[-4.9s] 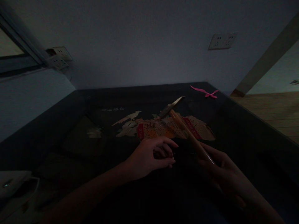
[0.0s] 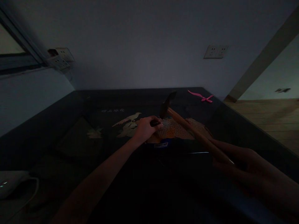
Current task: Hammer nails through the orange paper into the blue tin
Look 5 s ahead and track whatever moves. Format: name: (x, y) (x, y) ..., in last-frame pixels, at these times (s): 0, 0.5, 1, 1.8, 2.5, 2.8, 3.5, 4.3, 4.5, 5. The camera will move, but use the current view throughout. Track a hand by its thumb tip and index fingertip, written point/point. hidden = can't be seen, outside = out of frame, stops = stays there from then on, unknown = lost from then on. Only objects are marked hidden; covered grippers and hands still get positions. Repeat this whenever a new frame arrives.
wooden-handled hammer: hidden (193, 137) hidden hidden (196, 136) (199, 135) (206, 133) (204, 132) (205, 132) (199, 132)
small metal nail: (162, 121) (162, 122) (162, 122) (162, 122) (162, 122) (161, 119) (168, 115) stops
left hand: (160, 125)/(160, 124) (161, 125)/(161, 124) (161, 124)/(161, 124) (161, 124)/(161, 124) (161, 124)/(161, 124) (161, 125)/(161, 124) (174, 155)/(177, 155) (162, 162)/(163, 164) (168, 169)/(173, 171) (162, 117)/(161, 116)

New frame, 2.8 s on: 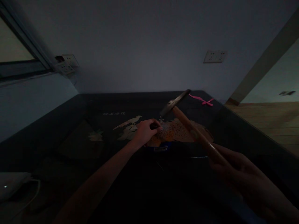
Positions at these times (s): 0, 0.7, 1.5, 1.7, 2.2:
wooden-handled hammer: (197, 139) (203, 137) (202, 137) (203, 136) (197, 136)
small metal nail: (160, 123) (166, 119) stops
left hand: (161, 128)/(160, 128) (171, 159)/(174, 159) (161, 166)/(162, 168) (166, 174)/(171, 175) (160, 120)/(160, 120)

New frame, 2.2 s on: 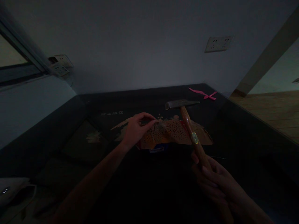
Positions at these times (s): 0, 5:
left hand: (154, 121)/(154, 120) (157, 129)/(158, 128)
right hand: (201, 167)/(197, 164) (202, 167)/(195, 158)

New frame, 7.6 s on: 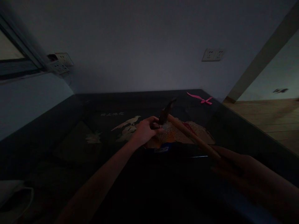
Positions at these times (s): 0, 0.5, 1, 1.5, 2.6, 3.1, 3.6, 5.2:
wooden-handled hammer: (195, 138) (192, 136) (191, 137) (190, 142) (199, 136) (197, 137) (198, 136) (203, 139)
small metal nail: hidden hidden hidden hidden hidden hidden (176, 141) (164, 125)
left hand: (162, 130)/(161, 125) (161, 129)/(160, 127) (161, 130)/(161, 127) (160, 130)/(161, 127) (171, 170)/(174, 170) (171, 166)/(171, 166) (174, 142)/(176, 143) (164, 128)/(164, 127)
right hand: (209, 166)/(199, 154) (209, 165)/(201, 161) (206, 165)/(194, 153) (207, 169)/(194, 155) (203, 159)/(195, 149) (204, 162)/(195, 149) (202, 157)/(194, 148) (220, 165)/(207, 146)

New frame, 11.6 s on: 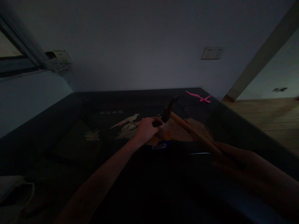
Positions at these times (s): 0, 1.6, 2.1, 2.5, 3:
right hand: (211, 161)/(204, 157) (210, 163)/(197, 153) (210, 162)/(204, 160) unknown

